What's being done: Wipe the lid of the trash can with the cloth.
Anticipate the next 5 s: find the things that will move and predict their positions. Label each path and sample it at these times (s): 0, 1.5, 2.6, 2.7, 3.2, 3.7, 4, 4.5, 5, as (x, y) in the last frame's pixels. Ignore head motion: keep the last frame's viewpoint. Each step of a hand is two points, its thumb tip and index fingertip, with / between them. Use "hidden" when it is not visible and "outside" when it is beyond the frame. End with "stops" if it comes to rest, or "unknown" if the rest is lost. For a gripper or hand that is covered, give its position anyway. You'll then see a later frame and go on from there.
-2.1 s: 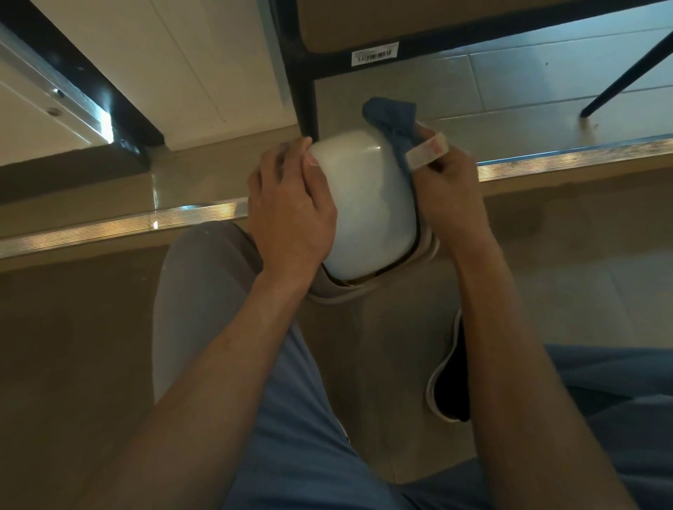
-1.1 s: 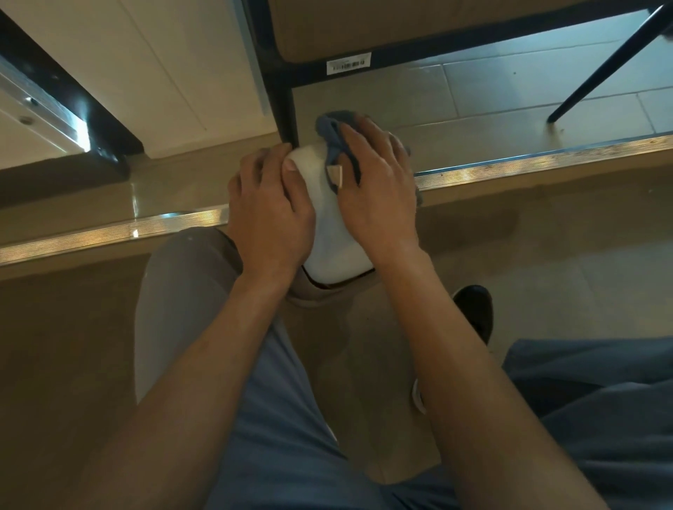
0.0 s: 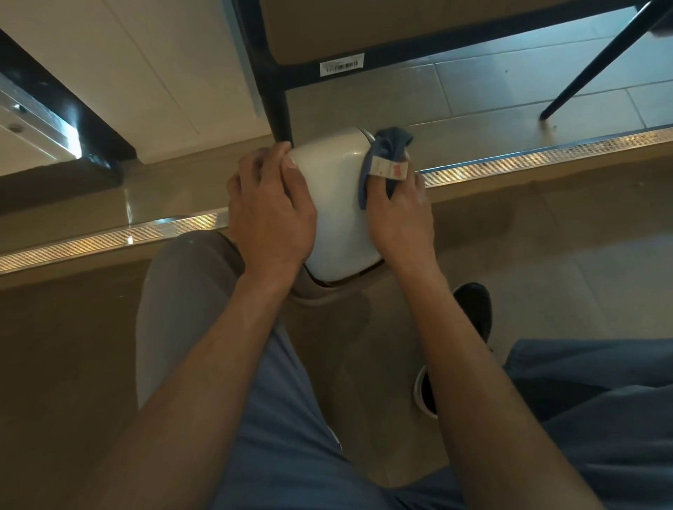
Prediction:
blue cloth: (385, 160) (373, 166) (209, 47) (179, 65) (296, 168) (320, 142) (306, 161) (293, 155) (289, 206)
left hand: (285, 164)/(281, 146) (284, 160)/(284, 141) (211, 150)/(216, 119) (181, 141)/(173, 109) (284, 171)/(273, 138) (339, 131)/(334, 123) (290, 161)/(300, 140) (285, 157)/(287, 137) (311, 238)/(295, 198)
right hand: (376, 166)/(394, 153) (366, 189)/(382, 154) (244, 45)/(234, 11) (206, 56)/(198, 18) (350, 165)/(341, 145) (358, 151)/(357, 141) stops

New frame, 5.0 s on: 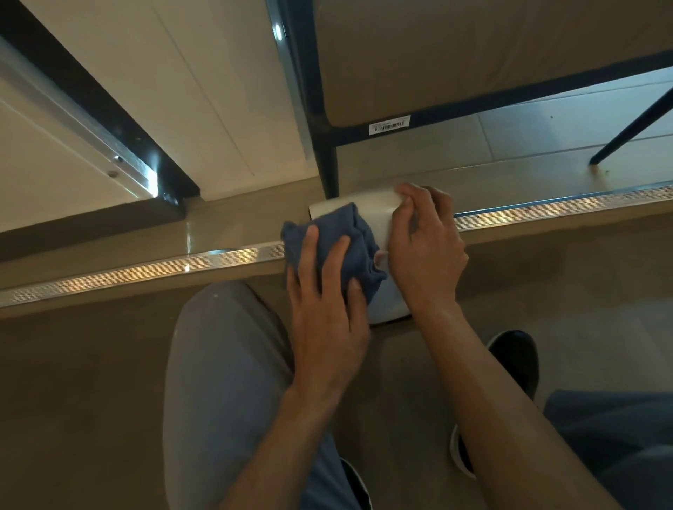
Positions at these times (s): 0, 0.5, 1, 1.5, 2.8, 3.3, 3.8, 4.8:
blue cloth: (334, 250) (332, 225) (336, 206) (347, 199) (323, 247) (333, 245) stops
left hand: (354, 281)/(340, 243) (348, 241)/(332, 205) (327, 197)/(323, 188) (344, 179)/(336, 179) (343, 261)/(312, 227) (357, 266)/(351, 232) (360, 272)/(352, 241) (365, 267)/(348, 233)

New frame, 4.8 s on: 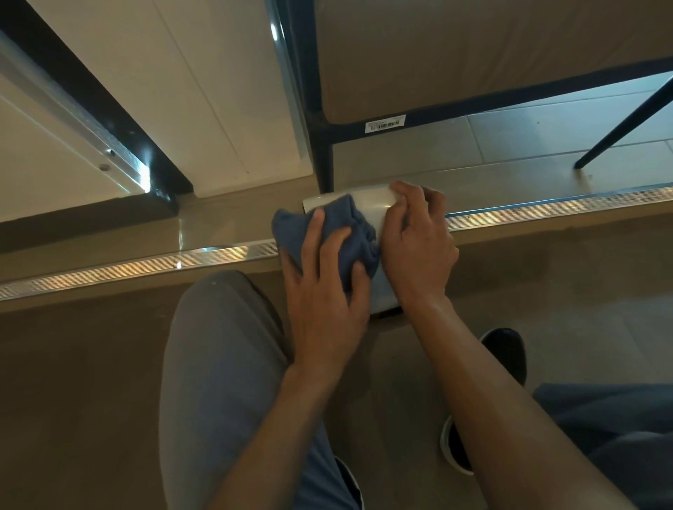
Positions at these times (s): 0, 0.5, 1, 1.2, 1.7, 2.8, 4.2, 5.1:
blue cloth: (328, 241) (329, 244) (325, 227) (328, 234) (327, 262) (335, 217) (324, 249) (337, 189)
left hand: (360, 262)/(344, 229) (361, 268)/(348, 227) (349, 247)/(333, 212) (349, 250)/(333, 212) (354, 285)/(333, 240) (346, 235)/(346, 201) (349, 277)/(333, 234) (350, 188)/(339, 176)

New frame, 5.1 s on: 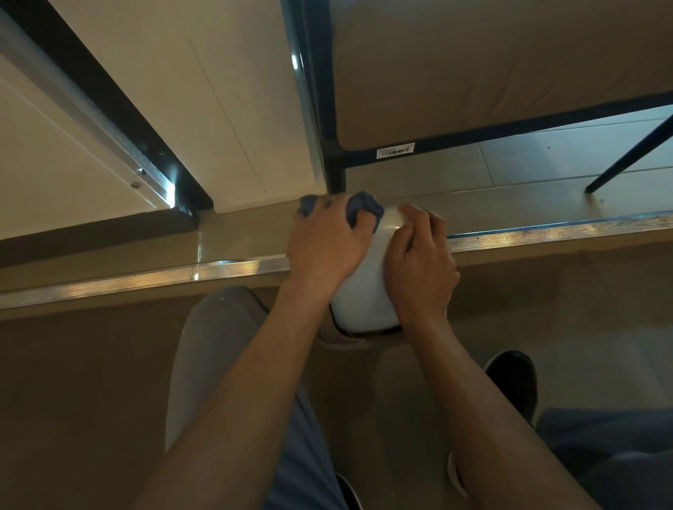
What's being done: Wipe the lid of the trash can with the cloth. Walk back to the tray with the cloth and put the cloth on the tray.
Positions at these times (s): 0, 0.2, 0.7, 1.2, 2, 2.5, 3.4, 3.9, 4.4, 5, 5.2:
blue cloth: (349, 210) (340, 252) (342, 232) (350, 273) (351, 249) (370, 223) hidden hidden hidden hidden hidden
left hand: (361, 210)/(351, 198) (369, 281)/(360, 240) (373, 256)/(359, 220) (331, 254)/(319, 216) (346, 207)/(346, 199) (341, 201)/(331, 208) unknown
right hand: (409, 225)/(405, 209) (410, 226)/(405, 211) (411, 223)/(405, 209) (414, 219)/(405, 206) (371, 214)/(372, 204) (413, 177)/(416, 166) unknown

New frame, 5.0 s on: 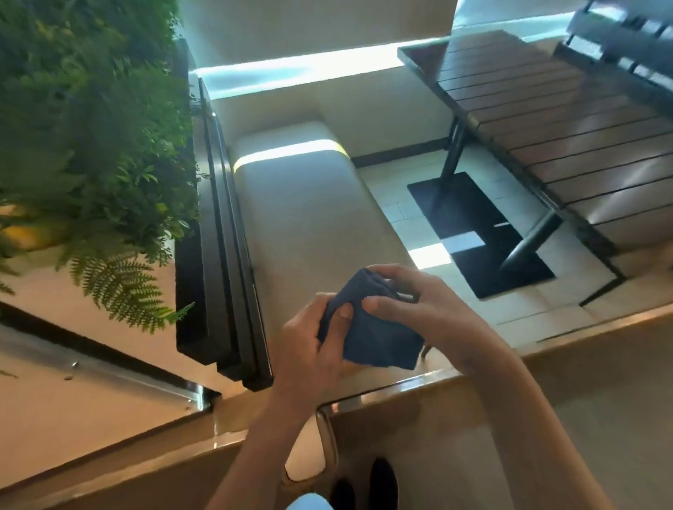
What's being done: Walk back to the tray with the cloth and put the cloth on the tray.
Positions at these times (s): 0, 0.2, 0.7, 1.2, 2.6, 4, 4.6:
blue cloth: (374, 323) (392, 347) (513, 383) outside outside outside outside
left hand: (347, 307)/(349, 303) (371, 326)/(373, 314) (494, 346)/(494, 335) outside outside outside outside
right hand: (361, 298)/(361, 271) (391, 344)/(391, 317) (539, 357)/(532, 343) outside outside outside outside

